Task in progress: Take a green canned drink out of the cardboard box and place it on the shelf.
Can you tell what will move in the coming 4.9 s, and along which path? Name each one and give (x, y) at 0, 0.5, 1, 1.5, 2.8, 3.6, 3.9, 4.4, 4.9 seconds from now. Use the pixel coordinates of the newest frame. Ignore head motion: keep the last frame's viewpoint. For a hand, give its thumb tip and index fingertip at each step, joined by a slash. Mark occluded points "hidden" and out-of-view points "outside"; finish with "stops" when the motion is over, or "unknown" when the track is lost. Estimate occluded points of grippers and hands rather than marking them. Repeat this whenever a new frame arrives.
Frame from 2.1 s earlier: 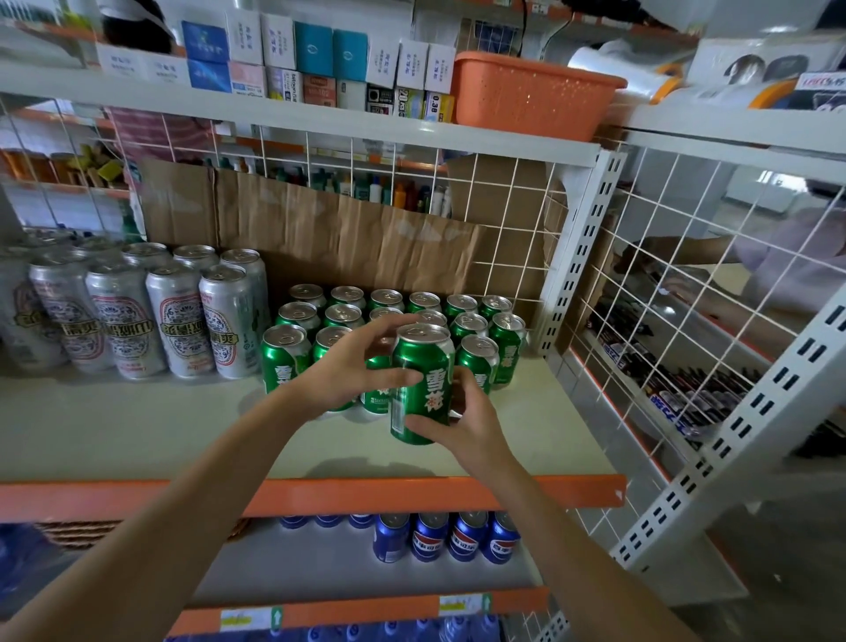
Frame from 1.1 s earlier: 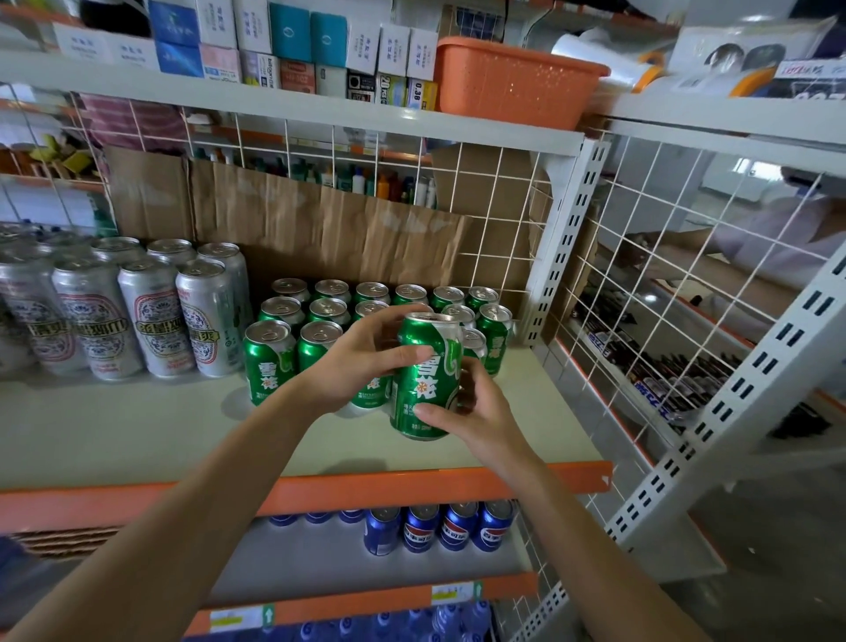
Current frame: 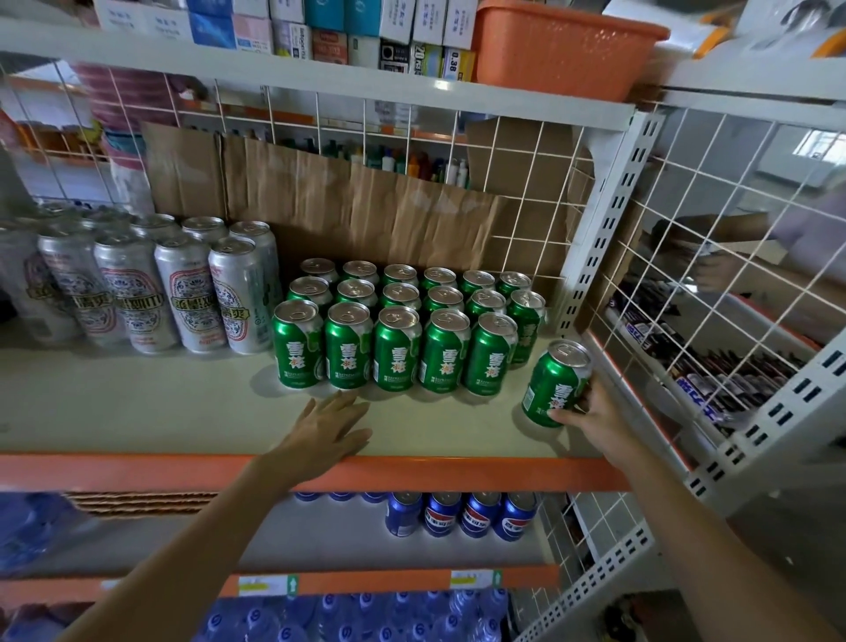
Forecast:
green beer can: (555, 384) (536, 361) (533, 353) stops
left hand: (373, 427)/(369, 399) (368, 428)/(367, 399) (374, 431)/(369, 398) (376, 429)/(369, 399) (326, 602)/(300, 524) outside outside outside outside
right hand: (545, 416)/(561, 374) (533, 389)/(547, 351) (533, 382)/(539, 348) (521, 389)/(541, 361) (448, 566)/(463, 486) outside outside outside outside

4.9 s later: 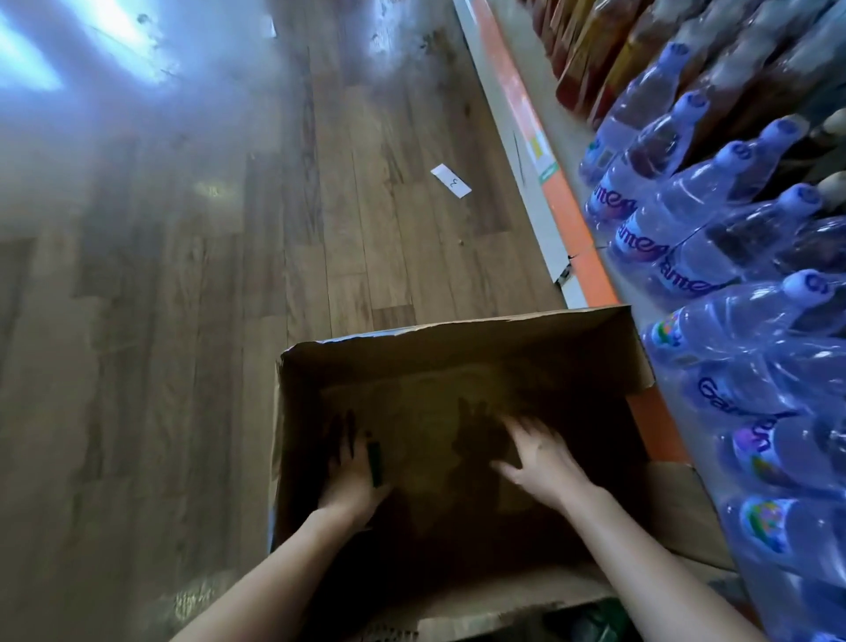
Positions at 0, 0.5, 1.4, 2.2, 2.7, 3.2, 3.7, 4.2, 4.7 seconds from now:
green beer can: (374, 463) (366, 467) (425, 446) hidden hidden hidden hidden hidden hidden
left hand: (398, 473)/(360, 412) (394, 475)/(340, 421) (400, 509)/(431, 371) unknown
right hand: (489, 455)/(496, 400) (480, 438)/(482, 388) (595, 484)/(595, 383) unknown

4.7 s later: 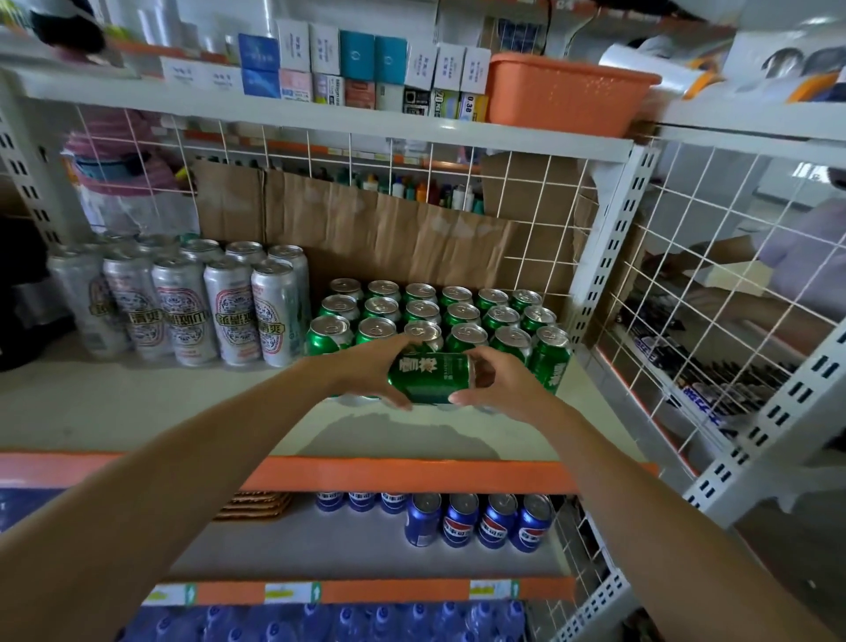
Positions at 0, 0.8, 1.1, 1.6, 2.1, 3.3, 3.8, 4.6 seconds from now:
green beer can: (431, 377) (437, 382) (440, 381) (435, 371) (415, 372) (332, 401) (322, 391) (321, 390)
left hand: (412, 405)/(423, 344) (405, 395)/(441, 344) (408, 389)/(450, 341) (439, 333)/(438, 310) (427, 340)/(419, 331) (342, 407)/(350, 354) (331, 393)/(344, 341) (329, 389)/(341, 329)
right hand: (443, 403)/(458, 365) (453, 418)/(448, 378) (450, 415)/(445, 386) (432, 406)/(443, 374) (403, 412)/(425, 374) (439, 438)/(447, 410) (444, 441)/(447, 410) (437, 438)/(450, 410)

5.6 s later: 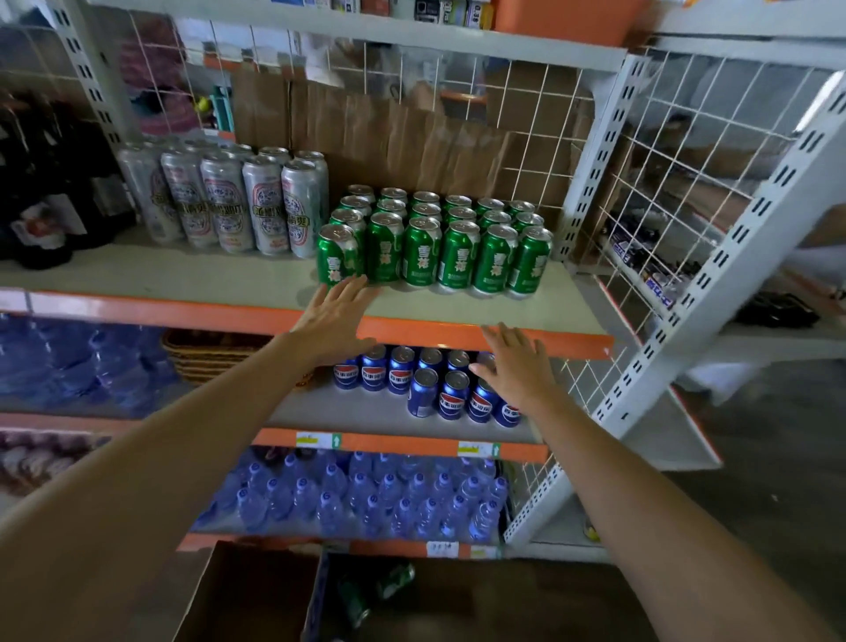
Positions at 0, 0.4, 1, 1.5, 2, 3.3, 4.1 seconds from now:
green beer can: (353, 601) (353, 601) (353, 601) (353, 601) (353, 601) (361, 611) (358, 574)
green beer can: (395, 580) (395, 580) (395, 580) (395, 580) (395, 580) (399, 589) (426, 559)
left hand: (378, 340)/(377, 279) (387, 410)/(389, 346) (371, 516)/(374, 458) (353, 612)/(357, 559) (356, 636)/(360, 591) (355, 625)/(366, 595) (356, 601)/(366, 559)
right hand: (470, 360)/(484, 320) (483, 419)/(499, 364) (436, 512)/(452, 458) (412, 598)/(424, 551) (403, 613)/(408, 576) (402, 606)/(399, 571) (426, 582)/(427, 534)

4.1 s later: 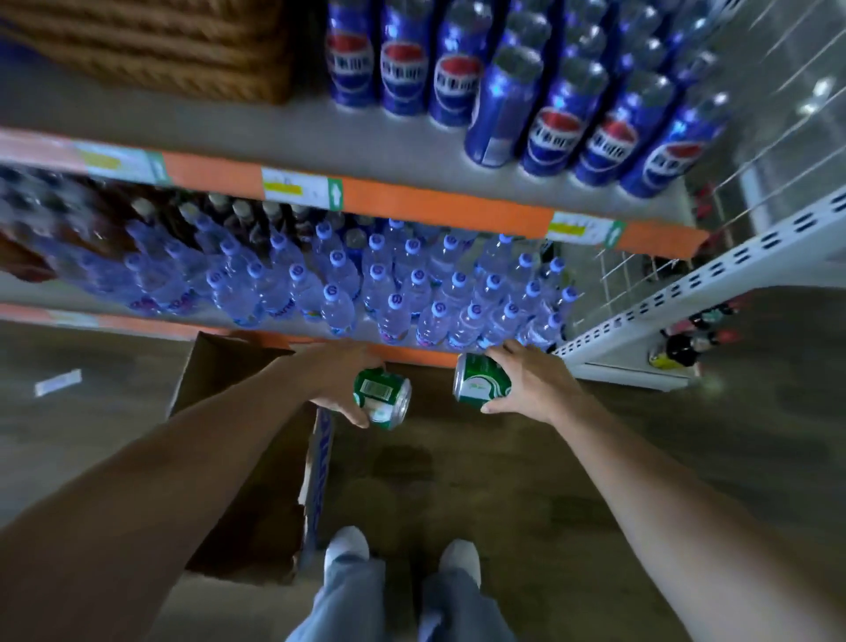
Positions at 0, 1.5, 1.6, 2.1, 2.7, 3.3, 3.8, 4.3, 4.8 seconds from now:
green beer can: (484, 379) hidden hidden outside hidden hidden hidden hidden hidden
right hand: (478, 406)/(480, 345) outside outside outside unknown

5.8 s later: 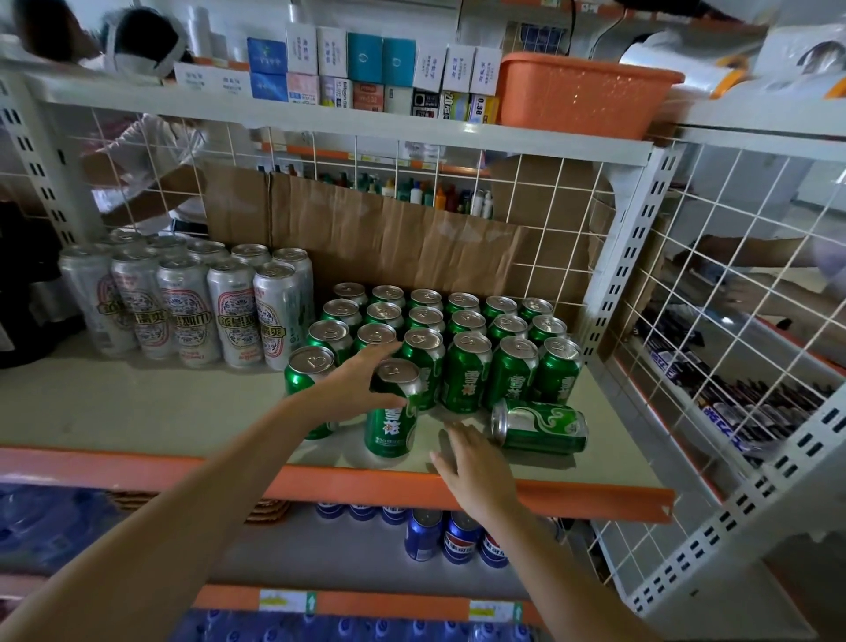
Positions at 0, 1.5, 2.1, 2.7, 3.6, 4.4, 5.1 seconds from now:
green beer can: (393, 410) (366, 404) (365, 395) stops
green beer can: (538, 426) (538, 426) (523, 430) (540, 424) (481, 419) (484, 414) (485, 404)
left hand: (407, 401)/(403, 340) (383, 399)/(402, 341) (453, 468)/(459, 412) (455, 472)/(450, 429) (472, 429)/(456, 388) (475, 435)/(459, 399) (489, 452)/(472, 395)
right hand: (430, 444)/(443, 416) (433, 446)/(444, 415) (509, 419)/(526, 378) (537, 447)/(554, 403) (484, 448)/(497, 389) (505, 407)/(511, 388) (498, 405)/(501, 341)

